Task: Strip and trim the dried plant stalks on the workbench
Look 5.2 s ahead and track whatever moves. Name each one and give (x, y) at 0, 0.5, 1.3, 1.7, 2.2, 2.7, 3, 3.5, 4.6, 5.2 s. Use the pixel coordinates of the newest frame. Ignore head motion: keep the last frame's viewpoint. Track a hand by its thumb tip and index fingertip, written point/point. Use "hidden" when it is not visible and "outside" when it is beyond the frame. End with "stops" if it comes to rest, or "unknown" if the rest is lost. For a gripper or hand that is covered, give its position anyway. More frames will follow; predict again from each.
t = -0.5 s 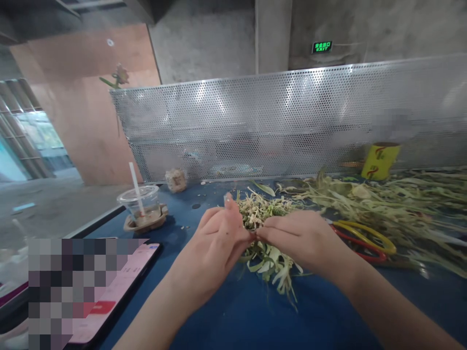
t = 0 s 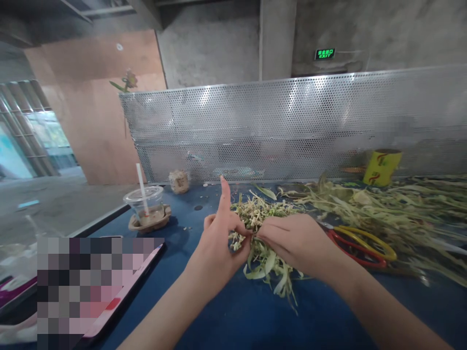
dried leafy plant stalk: (256, 240) (257, 235) (259, 239) (248, 229) (261, 222) (266, 231) (263, 223) (253, 222) (236, 213) (232, 220)
left hand: (246, 236)/(232, 183) (244, 233)/(230, 183) (232, 232)/(249, 197) (225, 216)/(232, 215) (244, 221)/(249, 234) (264, 248)/(247, 208) (251, 227)/(232, 202) (233, 214)/(217, 199) (227, 206)/(212, 190) (232, 208)/(219, 197)
right hand: (266, 235)/(269, 244) (269, 231)/(265, 236) (271, 234)/(265, 245) (257, 236)/(254, 235) (281, 205)/(263, 200) (268, 215)/(262, 193) (273, 215)/(272, 189) (269, 228)/(256, 202) (252, 199)/(251, 223) (244, 230)/(230, 225)

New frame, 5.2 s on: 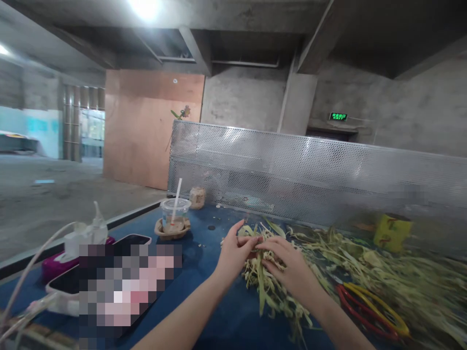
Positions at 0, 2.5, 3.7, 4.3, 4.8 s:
dried leafy plant stalk: (258, 246) (271, 251) stops
right hand: (267, 259)/(257, 250) (280, 244)/(280, 248) (276, 246)/(275, 250) (280, 243)/(279, 248) (283, 244)/(283, 247)

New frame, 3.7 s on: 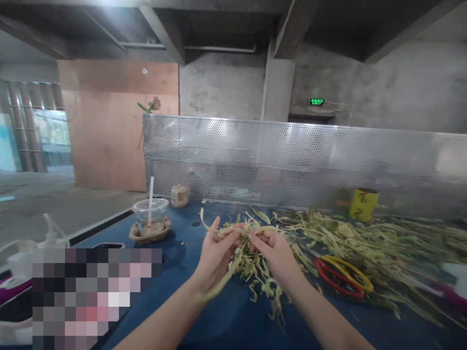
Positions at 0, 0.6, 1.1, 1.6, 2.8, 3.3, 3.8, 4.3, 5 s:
dried leafy plant stalk: (243, 236) (248, 238) (245, 237) (241, 231) (248, 236) (248, 238) (246, 242) stops
left hand: (242, 232)/(218, 216) (249, 238)/(228, 208) (250, 237)/(218, 219) unknown
right hand: (249, 234)/(250, 238) (253, 231)/(254, 235) (255, 232)/(257, 235) (249, 235)/(252, 236) (254, 233)/(258, 235) (251, 235)/(253, 236) (247, 241)/(247, 242) (245, 244)/(244, 245) (248, 236)/(250, 234)

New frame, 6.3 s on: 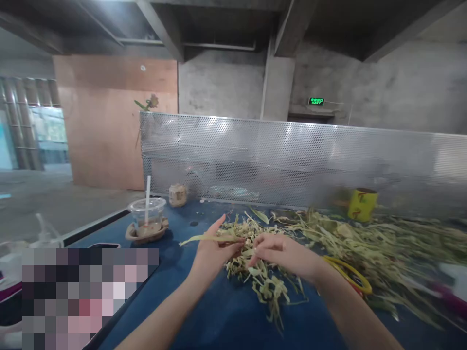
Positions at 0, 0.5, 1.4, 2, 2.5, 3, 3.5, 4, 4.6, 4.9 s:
dried leafy plant stalk: (235, 240) (241, 241) (239, 246) (242, 257) (245, 256) (243, 256) (247, 251) (245, 257) (245, 250) (239, 252)
left hand: (246, 242)/(226, 216) (245, 244)/(228, 222) (248, 249)/(240, 234) (253, 268)/(251, 238) (253, 264)/(245, 241) (257, 270)/(250, 242) (255, 262)/(225, 227) (255, 263)/(221, 223) (258, 255)/(228, 229) (258, 257)/(231, 230)
right hand: (254, 253)/(251, 271) (257, 245)/(262, 265) (260, 260)/(243, 256) (254, 259)/(246, 266) (254, 260)/(249, 265) (246, 257)/(248, 253) (251, 247)/(259, 246) (250, 250)/(260, 226) (253, 246)/(260, 230) (252, 249)/(257, 232)

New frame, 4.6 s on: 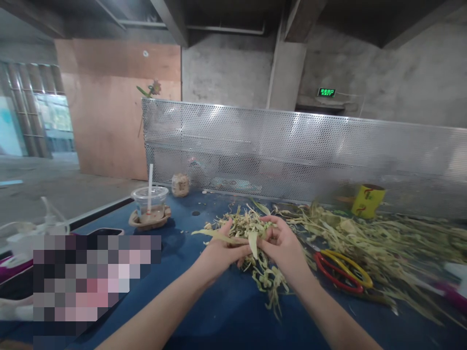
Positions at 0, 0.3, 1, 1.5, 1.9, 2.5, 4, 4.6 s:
dried leafy plant stalk: (245, 240) (240, 242) (234, 245) (240, 244) (246, 244) (252, 253) (254, 257) (248, 262)
left hand: (259, 246)/(229, 220) (259, 248)/(232, 221) (257, 253)/(251, 251) (256, 254)/(249, 243) (255, 252)/(249, 238) (255, 246)/(253, 246) (257, 258)/(239, 228) (250, 251)/(248, 236)
right hand: (254, 237)/(261, 222) (253, 239)/(258, 224) (247, 258)/(235, 235) (250, 252)/(244, 221) (252, 248)/(246, 236) (255, 259)/(242, 242) (249, 242)/(261, 246) (254, 273)/(246, 263)

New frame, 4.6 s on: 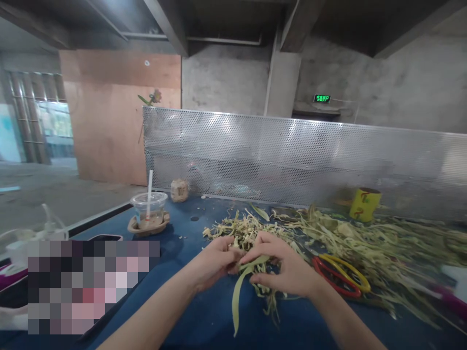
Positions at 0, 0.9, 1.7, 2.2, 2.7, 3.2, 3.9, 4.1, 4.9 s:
dried leafy plant stalk: (247, 266) (243, 243) (250, 247) (246, 249) (248, 247) (246, 243) (257, 237) (266, 229) (267, 227)
left hand: (249, 256)/(246, 241) (251, 249)/(253, 237) (253, 246)/(252, 237) (246, 242)/(239, 232) (249, 254)/(227, 216) (250, 249)/(224, 207) (242, 244)/(227, 205) (241, 240)/(223, 205) (251, 246)/(234, 211)
right hand: (252, 278)/(244, 267) (253, 240)/(251, 244) (261, 240)/(245, 232) (252, 253)/(256, 255) (255, 247)/(263, 252) (252, 247)/(254, 240) (253, 237)/(255, 245) (260, 231)/(260, 238) (264, 228)/(263, 236)

